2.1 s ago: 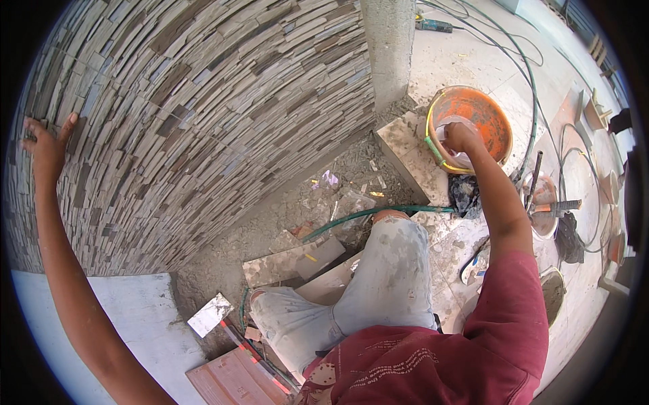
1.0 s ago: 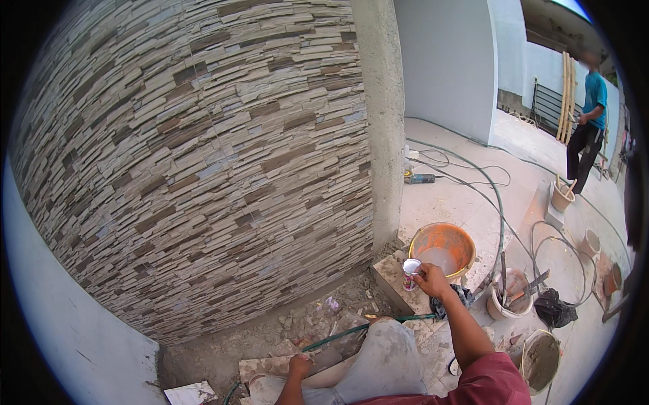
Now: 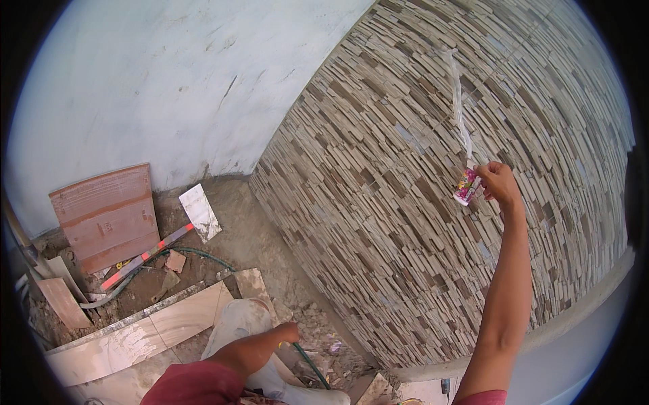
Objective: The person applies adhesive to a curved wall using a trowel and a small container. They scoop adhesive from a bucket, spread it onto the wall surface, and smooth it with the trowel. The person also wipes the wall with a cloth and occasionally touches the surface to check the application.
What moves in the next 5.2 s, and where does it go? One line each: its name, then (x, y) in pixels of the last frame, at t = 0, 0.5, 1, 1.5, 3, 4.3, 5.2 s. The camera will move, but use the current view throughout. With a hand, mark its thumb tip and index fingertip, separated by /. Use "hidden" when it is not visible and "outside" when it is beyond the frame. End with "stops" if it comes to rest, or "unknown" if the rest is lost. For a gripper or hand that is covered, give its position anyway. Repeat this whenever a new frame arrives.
small white plastic cup with pink label: (467, 186) (395, 346) (396, 280) (394, 385) outside stops
left hand: (300, 343)/(297, 338) (303, 350)/(299, 346) (297, 345)/(298, 344) (298, 352)/(293, 345) (311, 397)/(304, 377) (337, 404)/(331, 394) outside
right hand: (477, 176)/(482, 187) (391, 348)/(400, 345) (386, 271)/(396, 268) (396, 382)/(402, 383) unknown

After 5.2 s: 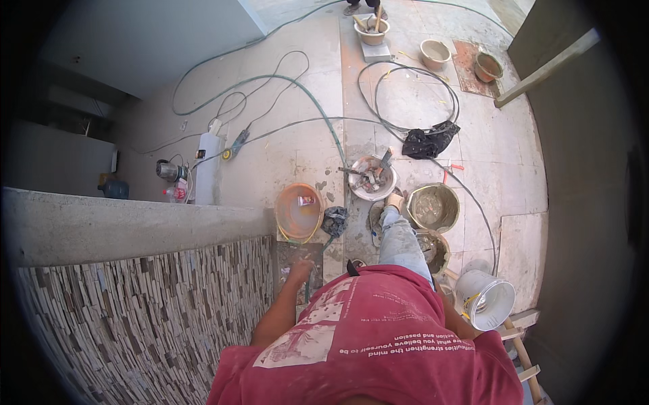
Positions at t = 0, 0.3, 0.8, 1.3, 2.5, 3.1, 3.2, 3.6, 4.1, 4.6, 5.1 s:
left hand: (312, 262)/(311, 264) (310, 244)/(309, 247) (315, 213)/(314, 219) (299, 172)/(304, 178) (224, 3)/(233, 15) (185, 23)/(198, 26) (179, 27)/(192, 29) (193, 61)/(198, 65) (174, 56)/(177, 60) (156, 63)/(162, 64) (151, 69)/(156, 76)
right hand: (420, 282)/(422, 283) (425, 241)/(427, 243) (422, 173)/(423, 179) (418, 135)/(420, 141) (287, 1)/(291, 6) (263, 18)/(268, 21) (249, 15)/(254, 18) (228, 30)/(233, 32) (196, 37)/(200, 38) (179, 55)/(184, 55) (162, 72)/(167, 72)

